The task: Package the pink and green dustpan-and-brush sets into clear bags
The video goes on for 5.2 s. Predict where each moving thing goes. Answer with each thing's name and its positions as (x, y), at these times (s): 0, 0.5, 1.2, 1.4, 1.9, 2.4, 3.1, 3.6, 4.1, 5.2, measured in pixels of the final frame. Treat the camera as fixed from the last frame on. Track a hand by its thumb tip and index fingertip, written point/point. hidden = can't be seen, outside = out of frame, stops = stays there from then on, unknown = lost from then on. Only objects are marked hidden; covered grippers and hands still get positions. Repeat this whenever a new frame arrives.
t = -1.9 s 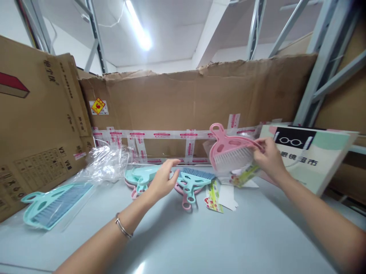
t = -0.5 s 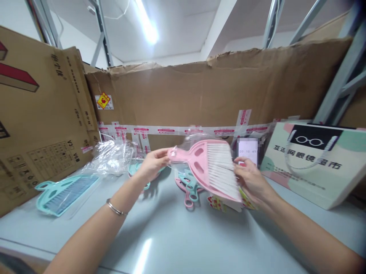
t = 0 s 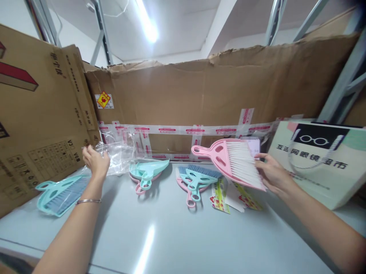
pink dustpan: (233, 161) (197, 180) (164, 164) (161, 180) (168, 193) (169, 201) (186, 212) (189, 210) (190, 211) (191, 208)
pink brush with white bristles: (230, 158) (195, 174) (243, 190) (246, 184) (246, 173) (211, 206) (182, 201) (185, 201) (185, 201) (189, 198)
clear plastic bag: (119, 151) (117, 171) stops
left hand: (107, 152)/(95, 143) (181, 171)/(176, 159) (140, 144)/(140, 133) (148, 148)/(153, 140) (164, 160)/(170, 155) (175, 166)/(178, 160) (182, 172)/(186, 166) (185, 173)/(187, 167) (187, 174)/(189, 171) (188, 191)/(186, 176)
right hand: (252, 163)/(258, 156) (222, 168)/(231, 161) (237, 174)/(233, 168) (241, 171)/(239, 164) (249, 167)/(253, 161) (207, 182)/(201, 169) (185, 179)/(186, 176) (185, 174)/(183, 180) (184, 175)/(185, 185) (232, 170)/(232, 170)

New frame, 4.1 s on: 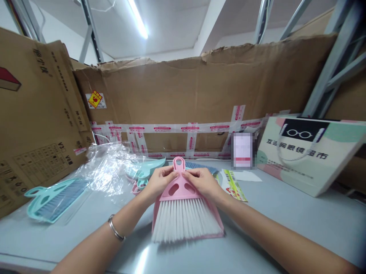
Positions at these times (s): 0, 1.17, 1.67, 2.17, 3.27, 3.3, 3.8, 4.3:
pink dustpan: (186, 208) (188, 204) (188, 202) (188, 193) (182, 175) (182, 175) (182, 173) (189, 177)
pink brush with white bristles: (181, 199) (185, 195) (185, 192) (187, 187) (180, 169) (180, 169) (179, 166) (185, 169)
green printed label card: (233, 186) (233, 186) (234, 188) hidden (185, 177) (185, 177) (184, 174) (185, 171)
left hand: (183, 172)/(185, 169) (184, 188)/(182, 174) (183, 184)/(182, 174) (178, 176)/(182, 180) (178, 177)/(176, 164) (179, 178)/(176, 165) (177, 176)/(175, 162) (184, 178)/(179, 164)
right hand: (180, 173)/(181, 183) (226, 166)/(226, 166) (229, 172)/(232, 174) unknown

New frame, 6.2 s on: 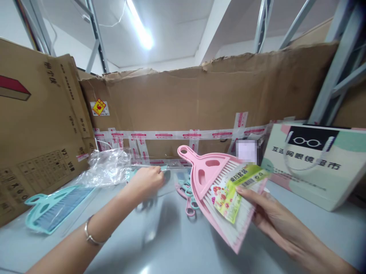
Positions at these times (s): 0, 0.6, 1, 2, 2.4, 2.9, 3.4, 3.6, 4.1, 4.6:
pink dustpan: (220, 192) (211, 219) (200, 220) (198, 204) (197, 185) (188, 184) (189, 192) (187, 189) (187, 183) (188, 181)
pink brush with white bristles: (214, 183) (204, 204) (191, 202) (193, 190) (194, 176) (186, 176) (187, 184) (186, 181) (185, 177) (186, 175)
clear plastic bag: (150, 196) (167, 177) (173, 178) (183, 184) (189, 176) (183, 177) (188, 189) (187, 187) (187, 184) (188, 183)
green printed label card: (237, 190) (220, 212) (203, 213) (205, 200) (203, 187) (191, 189) (190, 194) (190, 193) (189, 188) (190, 187)
left hand: (160, 178)/(157, 182) (164, 187)/(170, 187) (176, 184)/(183, 172) (191, 195)/(195, 192) (185, 190)/(181, 180) (182, 195)/(180, 181) (178, 192)/(181, 189) (175, 187)/(180, 188) (177, 189)/(181, 183) (181, 199)/(182, 184)
right hand: (234, 189)/(230, 179) (222, 206)/(214, 201) (208, 208)/(202, 200) (201, 201)/(203, 191) (204, 189)/(207, 180) (208, 184)/(209, 183) (205, 188)/(200, 187) (206, 189)/(199, 185) (204, 195)/(202, 184) (207, 191)/(205, 185)

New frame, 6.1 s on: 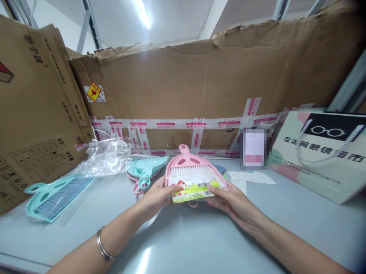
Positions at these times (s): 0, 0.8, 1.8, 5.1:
pink dustpan: (193, 174) (191, 169) (199, 161) (357, 229)
pink brush with white bristles: (191, 167) (190, 164) (198, 156) (342, 218)
clear plastic bag: (193, 176) (191, 174) (199, 170) outside
green printed label card: (196, 190) (191, 177) (198, 168) hidden
left hand: (184, 185)/(185, 179) (183, 185)/(182, 183) (173, 184)/(176, 160) (156, 172)/(160, 171)
right hand: (205, 185)/(205, 178) (207, 183)/(206, 176) (215, 178)/(218, 174) unknown

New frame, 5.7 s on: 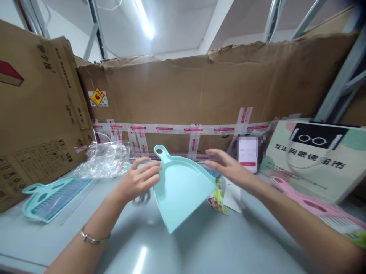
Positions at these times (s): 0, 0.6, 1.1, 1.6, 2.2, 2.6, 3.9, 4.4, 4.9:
green dustpan: (182, 186) (190, 191) (182, 203) (181, 200) (187, 203) (190, 202) (197, 210) (192, 207) (189, 202)
green brush with blue bristles: (210, 173) (210, 173) (203, 174) (232, 152) (187, 192) (189, 192) (195, 200) (191, 197) (187, 193)
left hand: (155, 175)/(155, 183) (168, 175)/(172, 170) (169, 179)/(175, 178) (168, 176)/(174, 173) (176, 178)/(182, 175) (183, 186)/(184, 178) (185, 187)/(189, 183) (180, 185)/(185, 180) (178, 183)/(181, 180)
right hand: (206, 161)/(205, 154) (200, 180)/(198, 176) (208, 187)/(198, 177) (244, 151)/(241, 148) (200, 178)/(196, 176) (201, 177)/(199, 176) (212, 164)/(206, 164) unknown

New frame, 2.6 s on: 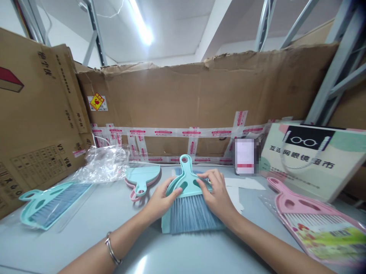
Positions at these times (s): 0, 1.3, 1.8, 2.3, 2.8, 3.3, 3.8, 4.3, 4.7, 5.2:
green dustpan: (190, 204) (197, 212) (192, 209) (189, 205) (184, 190) (185, 189) (180, 180) (192, 188) (193, 191) (193, 198)
green brush with blue bristles: (189, 194) (195, 202) (190, 199) (187, 195) (181, 181) (182, 179) (175, 171) (187, 180) (188, 183) (188, 185)
green printed label card: (249, 183) hidden hidden hidden (192, 196) (192, 192) (185, 179) (196, 189) (198, 191) (197, 193)
clear plastic bag: hidden hidden hidden hidden (104, 165) (104, 165) (104, 165) (104, 165) (106, 162) (174, 158)
left hand: (182, 188)/(184, 181) (184, 190)/(188, 186) (180, 187)/(184, 183) (178, 185)/(181, 183) (171, 177)/(173, 176) (177, 181)/(175, 175) (175, 180)/(168, 173) (146, 162)/(143, 154) (121, 166)/(121, 166) (168, 184)/(175, 168)
right hand: (200, 179)/(198, 179) (210, 166)/(204, 167) unknown

